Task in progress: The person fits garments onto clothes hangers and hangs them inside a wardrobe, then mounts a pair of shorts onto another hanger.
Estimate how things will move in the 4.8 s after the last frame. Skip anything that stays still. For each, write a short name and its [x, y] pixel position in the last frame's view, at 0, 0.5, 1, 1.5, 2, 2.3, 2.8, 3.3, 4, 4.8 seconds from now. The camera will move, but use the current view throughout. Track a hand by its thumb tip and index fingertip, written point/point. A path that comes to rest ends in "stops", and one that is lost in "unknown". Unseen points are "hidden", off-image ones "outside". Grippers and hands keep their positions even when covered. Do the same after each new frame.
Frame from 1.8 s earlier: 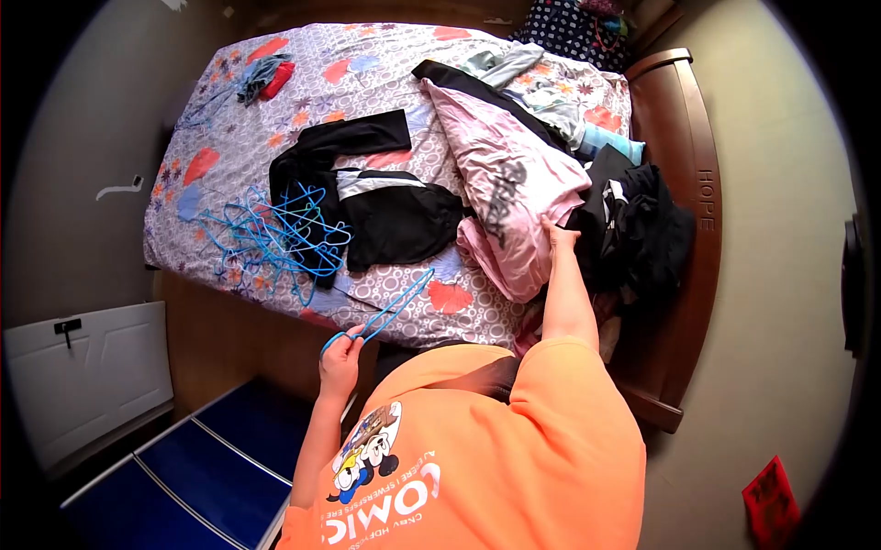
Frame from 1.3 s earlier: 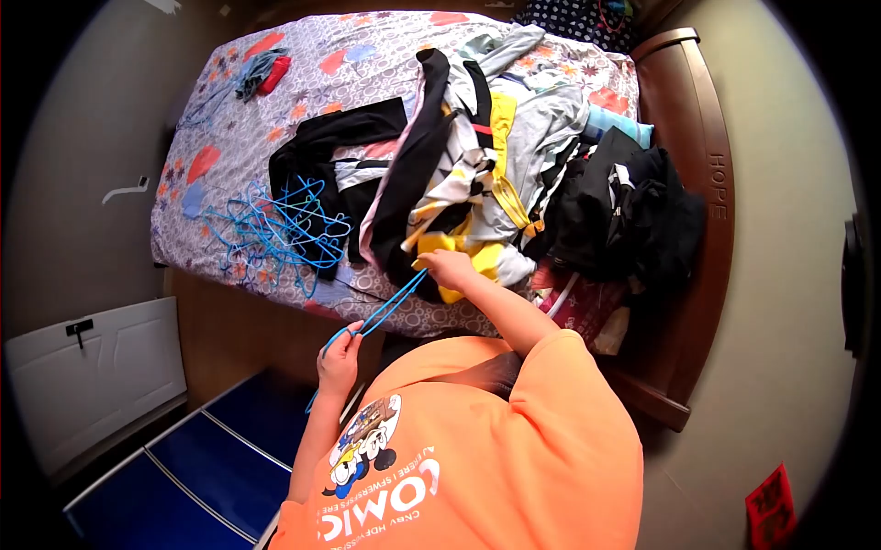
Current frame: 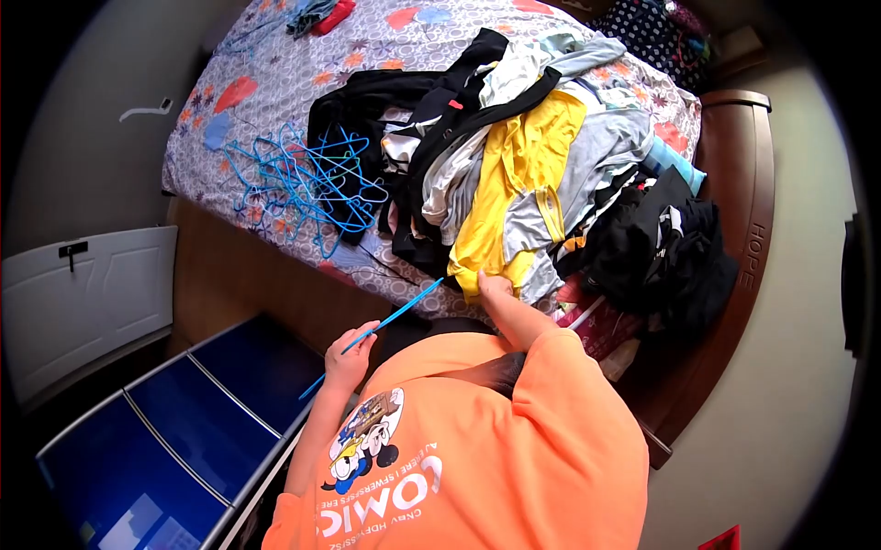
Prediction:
blue clothes hanger: [366, 335] [366, 359] [399, 388] [350, 447] [367, 413] [270, 439] [292, 475] [286, 538] [259, 461] [276, 429]
yellow and gray top: [516, 186] [535, 187] [421, 338] [315, 430] [277, 490] [273, 509] [299, 509] [314, 547] [305, 495] [301, 487]
left hand: [373, 338]/[376, 325] [372, 355]/[374, 346] [379, 405]/[357, 383] [324, 446]/[315, 438] [248, 498]/[220, 492] [271, 517]/[237, 507] [295, 529]/[265, 520] [328, 498]/[280, 498] [265, 497]/[264, 487] [268, 508]/[271, 490]
right hand: [479, 272]/[498, 284] [481, 204]/[479, 208] [384, 484]/[381, 469] [345, 452]/[337, 434] [357, 404]/[367, 402] [322, 475]/[315, 457] [312, 486]/[309, 481] [314, 544]/[306, 544] [296, 474]/[292, 471] [309, 447]/[306, 431]

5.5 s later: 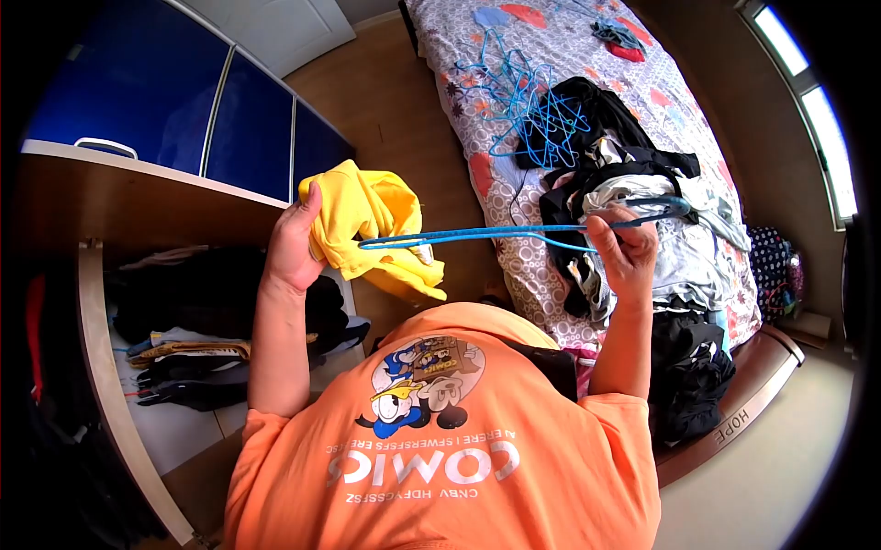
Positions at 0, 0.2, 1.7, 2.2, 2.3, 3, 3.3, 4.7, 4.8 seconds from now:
blue clothes hanger: [551, 235] [551, 220] [467, 249] [483, 211] [470, 219] [425, 197] [412, 194] [337, 194] [340, 205]
yellow and gray top: [372, 224] [383, 222] [382, 239] [431, 221] [425, 221] [409, 234] [397, 222] [410, 192] [412, 203]
left hand: [307, 183]/[343, 179] [311, 181]/[343, 177] [445, 252]/[444, 240] [401, 227]/[403, 210] [424, 241]/[427, 224] [387, 205]/[376, 197] [363, 206]/[360, 191] [320, 207]/[308, 204] [317, 215]/[309, 209]
right hand: [586, 218]/[588, 229] [573, 220]/[575, 224] [466, 225]/[481, 232] [500, 210]/[526, 223] [479, 221]/[501, 227] [466, 238]/[478, 227] [459, 217]/[432, 213] [510, 181]/[515, 156] [512, 177]/[529, 147]

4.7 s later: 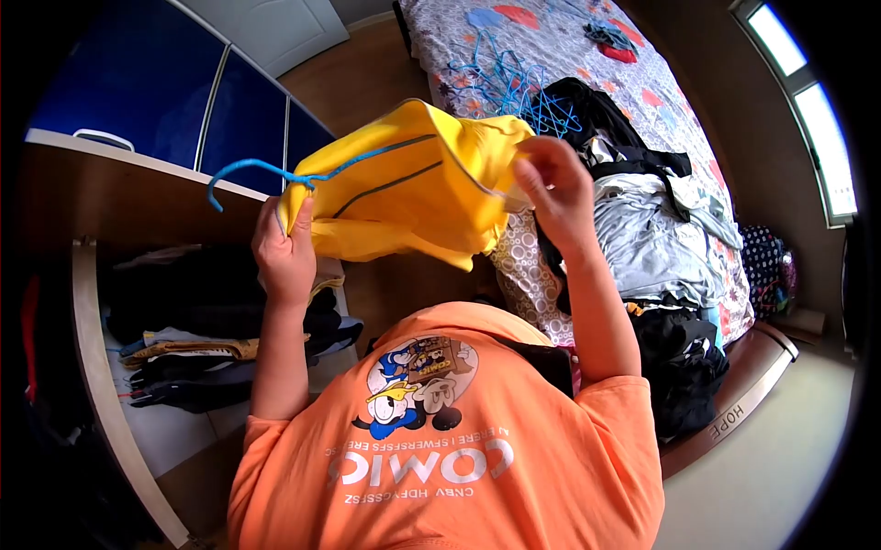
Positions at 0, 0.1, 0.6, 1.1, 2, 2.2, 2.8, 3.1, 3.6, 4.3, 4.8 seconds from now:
blue clothes hanger: [333, 188] [336, 199] [336, 219] [330, 234] [370, 198] [371, 190] [363, 200] [350, 188] [298, 198] [323, 200] [349, 217]
yellow and gray top: [406, 186] [407, 196] [401, 209] [397, 231] [401, 221] [409, 213] [400, 211] [363, 210] [351, 200] [375, 196] [380, 225]
left hand: [316, 201]/[304, 198] [314, 209]/[305, 203] [316, 230]/[307, 222] [315, 244]/[309, 237] [290, 226]/[304, 221] [312, 225]/[308, 216] [339, 218]/[332, 194] [321, 203]/[309, 188] [275, 215]/[266, 203] [299, 227]/[288, 213] [303, 247]/[291, 222]
right hand: [504, 175]/[509, 151] [506, 171]/[522, 142] [488, 169]/[484, 174] [488, 205]/[502, 162] [503, 190]/[507, 174] [498, 188]/[504, 170] [482, 176]/[480, 159] [418, 185]/[419, 139] [452, 167]/[477, 132] [436, 215]/[444, 196] [492, 201]/[506, 187]

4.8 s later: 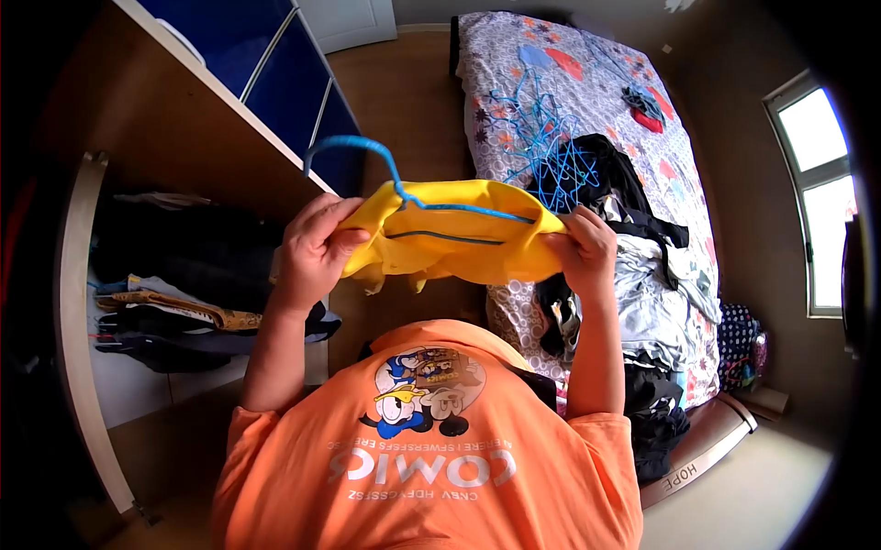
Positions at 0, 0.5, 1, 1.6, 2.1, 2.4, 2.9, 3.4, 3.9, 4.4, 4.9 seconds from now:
blue clothes hanger: [420, 217] [505, 214] [470, 209] [417, 257] [410, 259] [414, 270] [418, 248] [439, 249] [414, 240] [437, 234] [459, 222]
yellow and gray top: [447, 234] [475, 234] [473, 236] [428, 269] [429, 269] [437, 278] [451, 262] [464, 248] [454, 247] stops
left hand: [371, 233]/[362, 205] [314, 227]/[310, 217] [273, 296]/[253, 277] outside outside [268, 347]/[278, 304] [350, 261]/[348, 252] [363, 267]/[360, 258] [346, 261]/[343, 250] [343, 265]/[341, 250] [326, 261]/[327, 265]
right hand: [544, 238]/[559, 229] [599, 244]/[609, 233] [591, 248]/[603, 238] [539, 285]/[551, 271] [532, 284]/[546, 268] [537, 289]/[549, 270] [545, 253]/[545, 249] [548, 228]/[564, 226] [549, 248]/[563, 230] [561, 245]/[569, 230] [572, 232]/[577, 217]

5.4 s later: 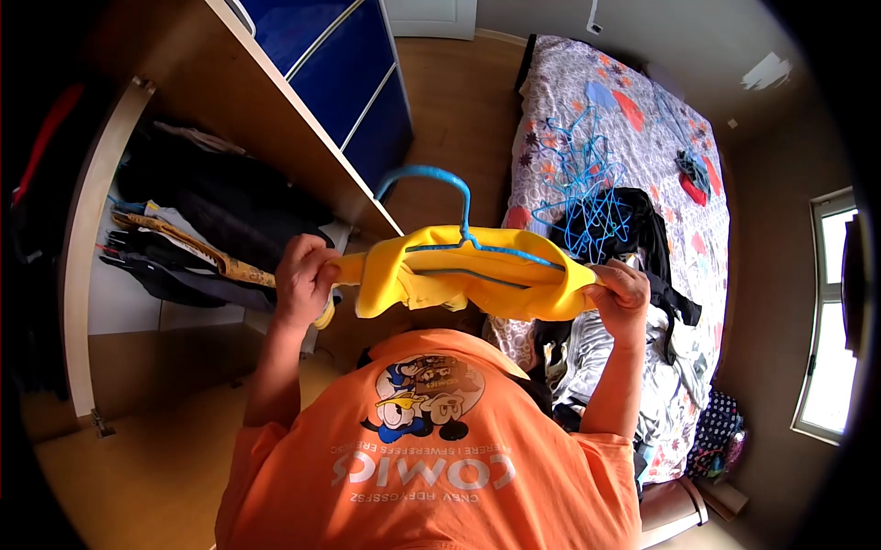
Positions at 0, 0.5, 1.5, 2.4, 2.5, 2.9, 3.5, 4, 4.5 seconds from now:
blue clothes hanger: [467, 257] [467, 274] [462, 295] [471, 299] [472, 294] [439, 287] [377, 283] [218, 333] [143, 324]
yellow and gray top: [464, 275] [466, 284] [481, 298] [483, 301] [477, 295] [463, 287] [410, 293] [287, 328] [191, 326]
left hand: [342, 260]/[333, 256] [323, 281]/[319, 272] [449, 300]/[438, 287] [446, 301]/[442, 284] [444, 296]/[436, 280] [419, 284]/[415, 268] [324, 287]/[324, 275] [207, 329]/[189, 322] [172, 340]/[162, 334]
right hand: [580, 288]/[590, 271] [586, 289]/[601, 281] [560, 302]/[576, 268] [541, 281]/[558, 277] [536, 301]/[550, 286] [551, 285]/[560, 269] [503, 292]/[509, 278] [340, 347]/[331, 334] [174, 335]/[178, 333]

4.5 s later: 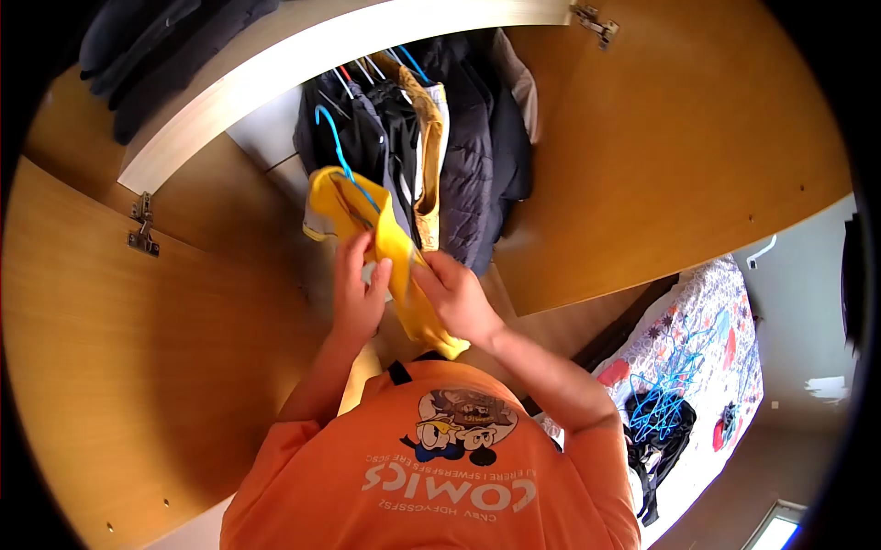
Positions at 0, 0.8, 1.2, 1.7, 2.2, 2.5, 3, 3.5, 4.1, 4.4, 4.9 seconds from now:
blue clothes hanger: [372, 206] [304, 116] [314, 112] [341, 82] [341, 82] [341, 82] hidden hidden hidden hidden hidden
yellow and gray top: [388, 250] [303, 151] [308, 151] [345, 161] [356, 134] [400, 176] [458, 259] stops
light gray sweatpants: [680, 529] [680, 529] [680, 529] [680, 529] [680, 529] [680, 529] [680, 529] [663, 542] [707, 541] [676, 494] [670, 487]
left hand: [385, 259]/[372, 236] [290, 123]/[286, 114] [314, 129]/[314, 123] [361, 127]/[341, 117] [375, 148]/[352, 125] [437, 247]/[427, 220] [528, 392]/[541, 382] [549, 420]/[561, 411] [618, 445]/[641, 435] [652, 449]/[675, 451] [579, 433]/[581, 419]
right hand: [418, 270]/[416, 268] [304, 124]/[312, 127] [317, 133]/[325, 138] [364, 159]/[367, 151] [547, 298]/[546, 297] [576, 378]/[573, 377] [581, 455]/[576, 456] [557, 500]/[559, 498] [664, 503]/[668, 493] [634, 517]/[640, 493] [644, 470]/[644, 456]

